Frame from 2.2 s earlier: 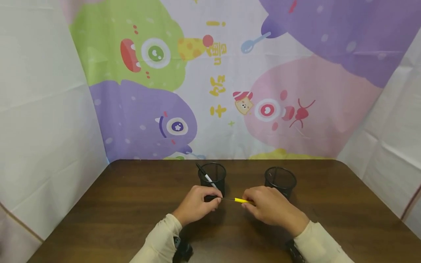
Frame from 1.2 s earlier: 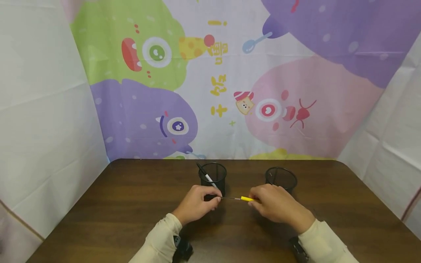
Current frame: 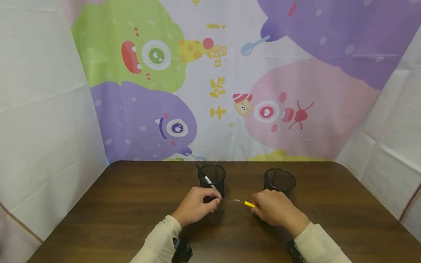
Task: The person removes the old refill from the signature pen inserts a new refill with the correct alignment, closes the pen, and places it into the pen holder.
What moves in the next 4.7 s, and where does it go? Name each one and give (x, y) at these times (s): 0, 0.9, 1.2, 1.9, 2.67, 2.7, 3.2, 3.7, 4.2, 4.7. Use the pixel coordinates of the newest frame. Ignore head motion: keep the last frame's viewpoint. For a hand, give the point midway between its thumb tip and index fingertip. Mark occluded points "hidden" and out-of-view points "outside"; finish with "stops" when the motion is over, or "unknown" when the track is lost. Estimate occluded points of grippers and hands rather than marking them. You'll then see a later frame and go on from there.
right hand: (250, 206) (250, 209) (250, 209) (248, 208) (244, 203) (244, 203) (240, 200) (232, 202) (233, 201) (235, 199)

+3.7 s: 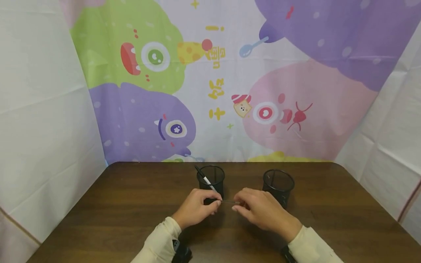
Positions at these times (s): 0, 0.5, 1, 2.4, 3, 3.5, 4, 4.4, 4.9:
black pen grip section: (210, 200) (210, 201) (209, 200) (208, 198) (207, 196) (206, 195) stops
left hand: (219, 199) (219, 199) (219, 199) (217, 197) (216, 195) (214, 194) (213, 194) stops
right hand: (231, 202) (232, 201) (233, 199) (239, 197) stops

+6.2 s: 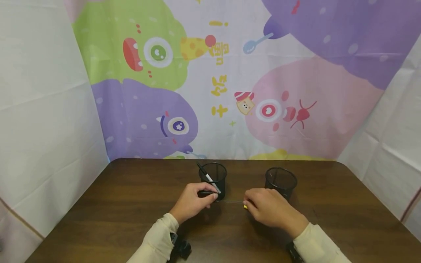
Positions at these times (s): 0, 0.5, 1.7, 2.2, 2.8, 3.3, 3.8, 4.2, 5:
thin pen refill: (232, 202) (234, 205) (238, 213) stops
right hand: (243, 201) (245, 205) (246, 213) (244, 206) (247, 197) (248, 185) (257, 177) (264, 173) (265, 177)

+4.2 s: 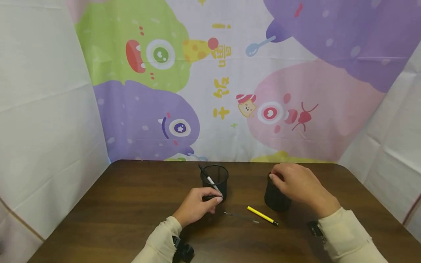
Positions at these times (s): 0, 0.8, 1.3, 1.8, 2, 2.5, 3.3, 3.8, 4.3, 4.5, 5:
thin pen refill: hidden hidden hidden hidden hidden hidden (278, 182) (276, 173) (267, 165) (264, 170) (257, 183)
right hand: (266, 175) (267, 179) (265, 181) (269, 181) (269, 181) (267, 179) (271, 165) (269, 163) (264, 168) (261, 172) (252, 181)

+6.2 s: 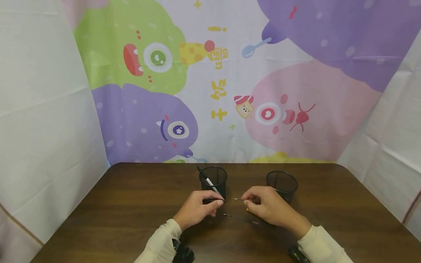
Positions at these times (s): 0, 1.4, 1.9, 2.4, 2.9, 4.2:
thin pen refill: (246, 200) (241, 205) (239, 206) (237, 206) stops
right hand: (239, 198) (232, 202) (231, 204) (231, 204) stops

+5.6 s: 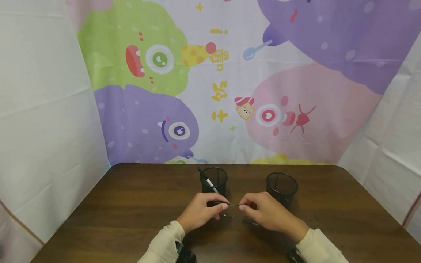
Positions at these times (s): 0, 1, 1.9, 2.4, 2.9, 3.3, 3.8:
yellow pen barrel: hidden hidden (257, 216) (257, 216) (257, 216) (257, 216) (249, 211)
right hand: (236, 204) (236, 205) (238, 200) (239, 199) (243, 196) (244, 199) (246, 208)

